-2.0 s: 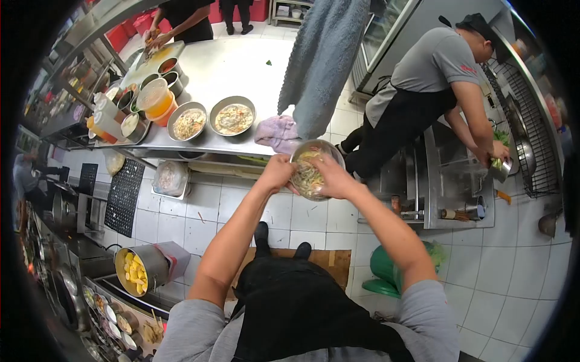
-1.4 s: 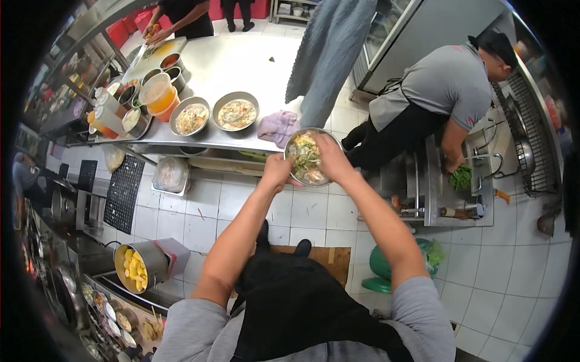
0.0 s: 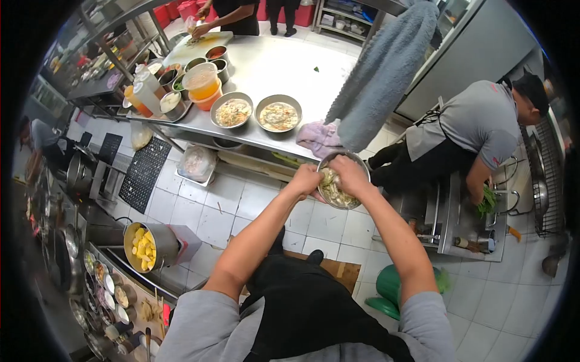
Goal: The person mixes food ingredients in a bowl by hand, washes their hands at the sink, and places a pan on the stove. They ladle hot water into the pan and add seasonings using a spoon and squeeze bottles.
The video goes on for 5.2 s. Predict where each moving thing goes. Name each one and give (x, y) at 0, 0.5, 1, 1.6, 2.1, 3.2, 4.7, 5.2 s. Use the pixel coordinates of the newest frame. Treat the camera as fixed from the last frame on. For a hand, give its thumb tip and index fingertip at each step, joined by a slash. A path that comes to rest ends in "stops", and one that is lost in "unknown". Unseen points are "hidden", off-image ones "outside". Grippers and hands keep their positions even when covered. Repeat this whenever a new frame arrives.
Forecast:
steel mixing bowl with food mixture: (343, 180) (326, 166) (323, 163) (302, 155) (301, 155) (294, 139) (277, 134) (266, 128)
left hand: (324, 173)/(327, 175) (311, 168)/(315, 168) (306, 165)/(311, 165) (286, 157)/(291, 159) (282, 155)/(288, 156) (277, 145)/(283, 145) (260, 139)/(267, 139) (252, 135)/(259, 133)
right hand: (340, 181)/(330, 162) (332, 180)/(327, 154) (315, 173)/(321, 150) (311, 169)/(306, 145) (303, 160)/(297, 139) (291, 154)/(292, 131) (282, 145)/(271, 124) (278, 131)/(266, 112)

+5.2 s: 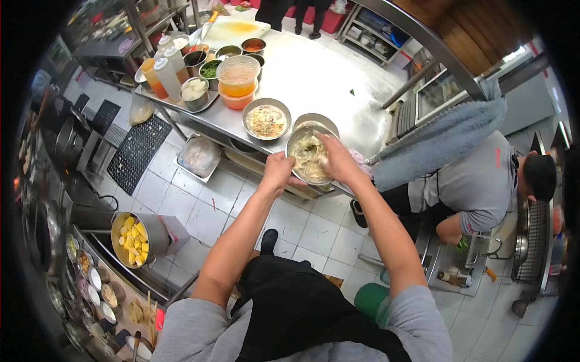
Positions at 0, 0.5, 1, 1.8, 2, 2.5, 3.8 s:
steel mixing bowl with food mixture: (313, 155) (315, 149) (312, 147) (307, 134) (306, 136) (307, 135) (308, 122)
left hand: (297, 159)/(303, 158) (296, 153)/(302, 152) (292, 148)/(299, 147) (289, 140)/(296, 138) (290, 142)/(296, 139) (289, 139)/(296, 136) (291, 126)/(297, 124)
right hand: (322, 160)/(314, 137) (334, 141)/(330, 128) (318, 158)/(304, 139) (311, 146)/(304, 127) (313, 140)/(308, 117) (316, 134)/(305, 115) (317, 113)/(312, 106)

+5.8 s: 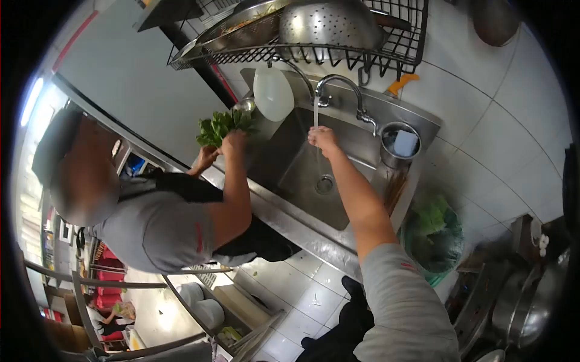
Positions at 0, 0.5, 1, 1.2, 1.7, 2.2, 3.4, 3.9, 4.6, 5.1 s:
steel frying pan with black handle: hidden hidden hidden hidden hidden outside (472, 341) (472, 302) outside hidden
left hand: outside (297, 177)/(309, 179) (296, 107)/(310, 110) (311, 136)/(309, 139) (415, 191)/(408, 187) (457, 358)/(447, 358) (423, 336)/(420, 331) (405, 313)/(401, 309) outside/(385, 361) (396, 358)/(396, 353)
right hand: (309, 130)/(309, 129) (301, 113)/(303, 112) (305, 113)/(309, 113) (320, 164)/(322, 157) (420, 296)/(422, 295) outside outside outside outside outside

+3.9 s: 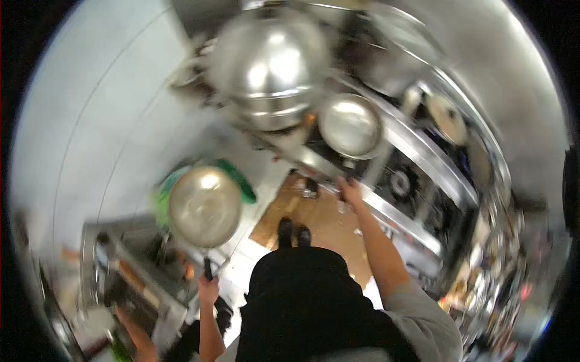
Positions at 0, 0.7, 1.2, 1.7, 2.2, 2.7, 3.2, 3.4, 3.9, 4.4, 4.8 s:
steel frying pan with dark stains: (350, 126) (350, 126) (350, 126) (350, 126) (350, 126) (350, 126) (350, 127) (355, 127) (378, 107) (395, 96) (402, 94)
steel frying pan with black handle: (205, 206) (343, 220) hidden hidden hidden hidden hidden hidden hidden hidden hidden
long steel ladle with wooden handle: hidden hidden hidden hidden (483, 257) (486, 244) (500, 231) (513, 167) (455, 74) (461, 71) (492, 101)
left hand: (216, 277)/(213, 279) (311, 258)/(307, 261) (333, 221)/(329, 220) (333, 197)/(328, 191) (302, 217)/(302, 224) (324, 185)/(319, 196) (359, 175)/(352, 183) (359, 178)/(352, 185) (377, 164)/(368, 170) (393, 145)/(382, 150) (400, 140)/(391, 144)
right hand: (339, 178)/(342, 181) (377, 282)/(377, 284) (354, 307)/(353, 309) (346, 308)/(343, 311) (427, 298)/(430, 296) (472, 266)/(477, 266) (476, 264)/(477, 265) (500, 210)/(498, 206) (469, 97)/(472, 104) (480, 82)/(472, 87) (517, 124)/(512, 128)

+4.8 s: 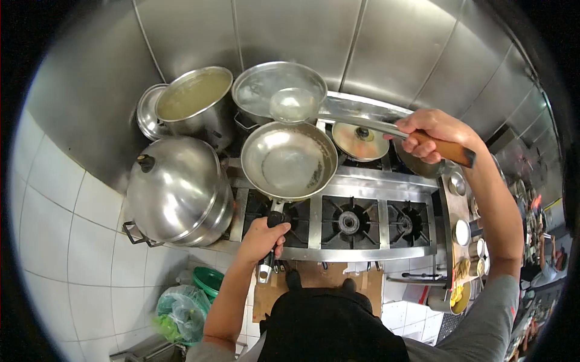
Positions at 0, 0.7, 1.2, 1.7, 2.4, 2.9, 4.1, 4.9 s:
steel frying pan with dark stains: (289, 160) (296, 170) (291, 167) (291, 166) (329, 186) (386, 214) (428, 229) (450, 247)
long steel ladle with wooden handle: (362, 123) (358, 173) (331, 109) (354, 122) (408, 226) (468, 221) (463, 214) (463, 214)
left hand: (288, 226)/(282, 235) (293, 235)/(285, 245) (287, 234)/(278, 242) (286, 233)/(278, 242) (327, 257)/(321, 260) (393, 275)/(389, 276) (440, 275)/(439, 274) (458, 279)/(457, 277)
right hand: (404, 129)/(400, 139) (400, 222)/(397, 195) (350, 132)/(357, 134) (389, 135)/(387, 142) (423, 285)/(431, 263) (463, 253)/(470, 244) (487, 276)/(483, 275) (485, 283)/(482, 279)

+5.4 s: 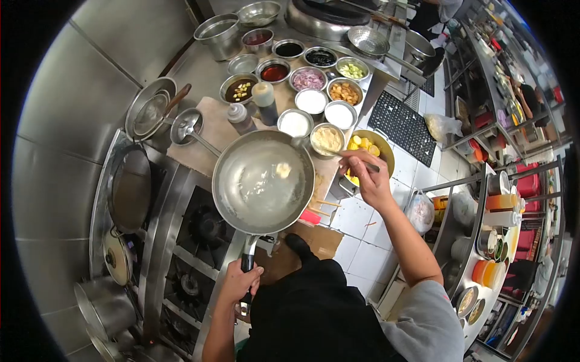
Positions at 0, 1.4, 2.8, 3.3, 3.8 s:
steel frying pan with dark stains: (264, 183) (184, 262) (170, 339) (166, 339) (165, 337)
small metal spoon: (337, 154) (287, 174) hidden hidden hidden
dark sauce squeeze bottle with yellowish cap: (265, 102) (259, 92) (173, 306) (178, 320) (212, 210)
left hand: (261, 269)/(255, 272) (229, 313)/(229, 319) (205, 359)/(210, 361) (200, 355)/(203, 357) (191, 358)/(197, 358)
right hand: (354, 156)/(345, 155) (236, 111)/(227, 81) (176, 328)/(164, 314) (175, 342)/(162, 328) (177, 251)/(178, 206)

